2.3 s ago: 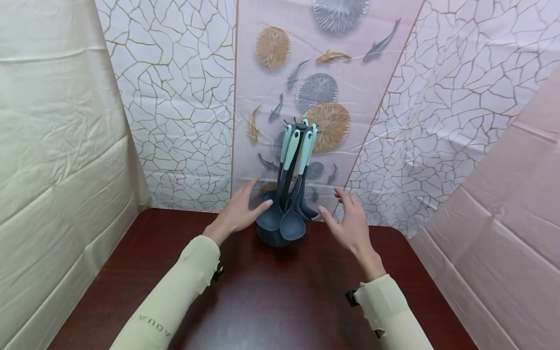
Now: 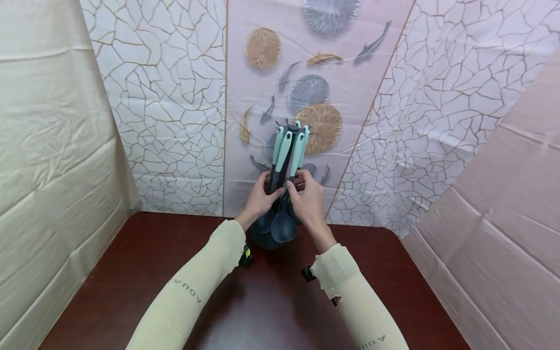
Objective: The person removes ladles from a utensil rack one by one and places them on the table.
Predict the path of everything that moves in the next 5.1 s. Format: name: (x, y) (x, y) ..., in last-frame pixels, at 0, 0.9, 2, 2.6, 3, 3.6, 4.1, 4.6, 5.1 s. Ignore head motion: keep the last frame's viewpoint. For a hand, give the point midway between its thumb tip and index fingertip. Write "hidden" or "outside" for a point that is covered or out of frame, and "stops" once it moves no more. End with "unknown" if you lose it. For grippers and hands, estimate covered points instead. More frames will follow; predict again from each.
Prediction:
dark gray ladle with mint handle: (290, 189) (290, 191) (291, 190) (293, 189) (295, 188) (297, 189) (303, 191) (309, 194) (312, 195)
right hand: (296, 177) (298, 177) (299, 175) (301, 174) (301, 174) (304, 175) (308, 176) (314, 180) (318, 182)

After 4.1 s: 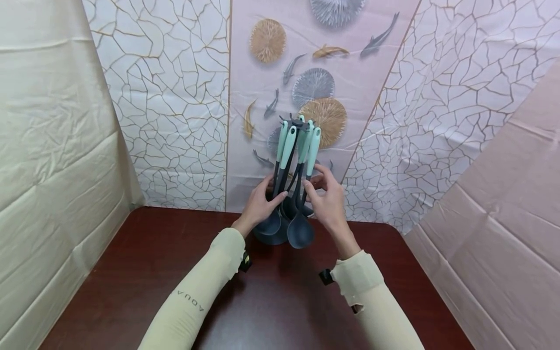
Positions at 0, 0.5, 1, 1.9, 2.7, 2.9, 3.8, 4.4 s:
dark gray ladle with mint handle: (306, 188) (313, 190) (316, 191) (327, 194) (342, 203) (344, 205) (353, 215) (361, 221)
right hand: (313, 173) (319, 176) (322, 179) (335, 180) (347, 187) (349, 189) (360, 196) (367, 200)

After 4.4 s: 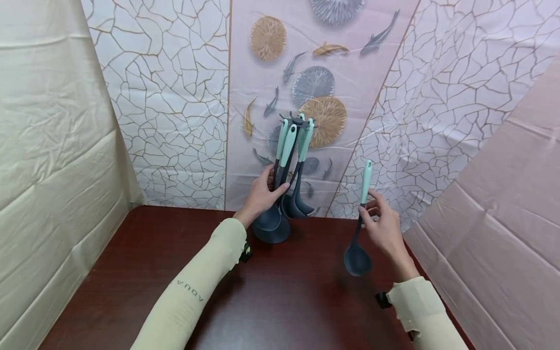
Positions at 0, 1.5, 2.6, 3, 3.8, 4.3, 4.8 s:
dark gray ladle with mint handle: (361, 219) (381, 246) (391, 268) (393, 274) (396, 291) (392, 299) (389, 306)
right hand: (367, 198) (383, 223) (390, 240) (391, 246) (391, 264) (388, 274) (384, 284)

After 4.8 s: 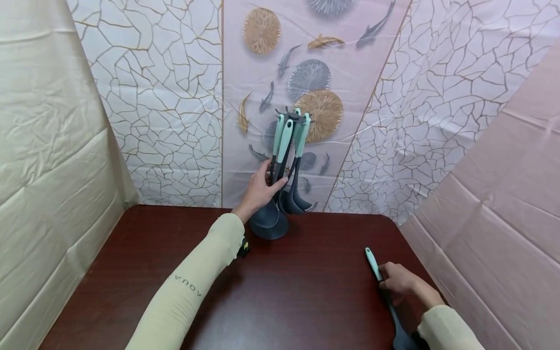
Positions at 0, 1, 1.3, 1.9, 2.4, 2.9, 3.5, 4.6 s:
right hand: (382, 278) (381, 277) (380, 276) (381, 275) (377, 269) (374, 261) (368, 251) (352, 225)

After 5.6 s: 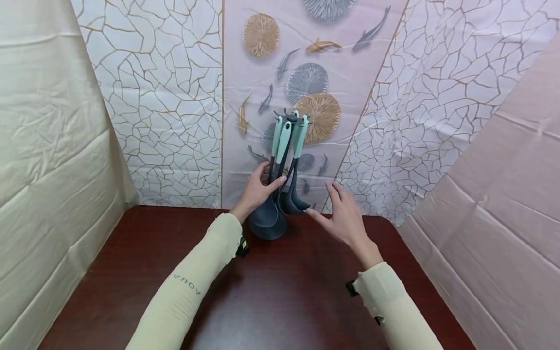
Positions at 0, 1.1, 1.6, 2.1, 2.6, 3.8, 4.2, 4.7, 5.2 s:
right hand: (323, 195) (305, 159) (307, 138) (310, 127) stops

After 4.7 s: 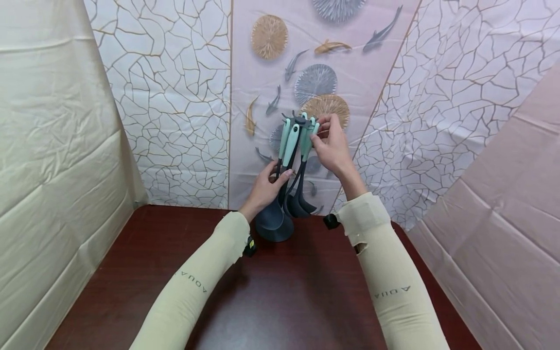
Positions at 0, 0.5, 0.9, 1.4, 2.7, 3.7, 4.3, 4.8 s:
dark gray ladle with mint handle: (303, 170) (304, 172) (303, 173) (302, 172) (303, 177) (302, 197) (319, 200) (330, 210)
right hand: (320, 129) (319, 129) (319, 128) (321, 130) (320, 139) (313, 152) (326, 152) (338, 159)

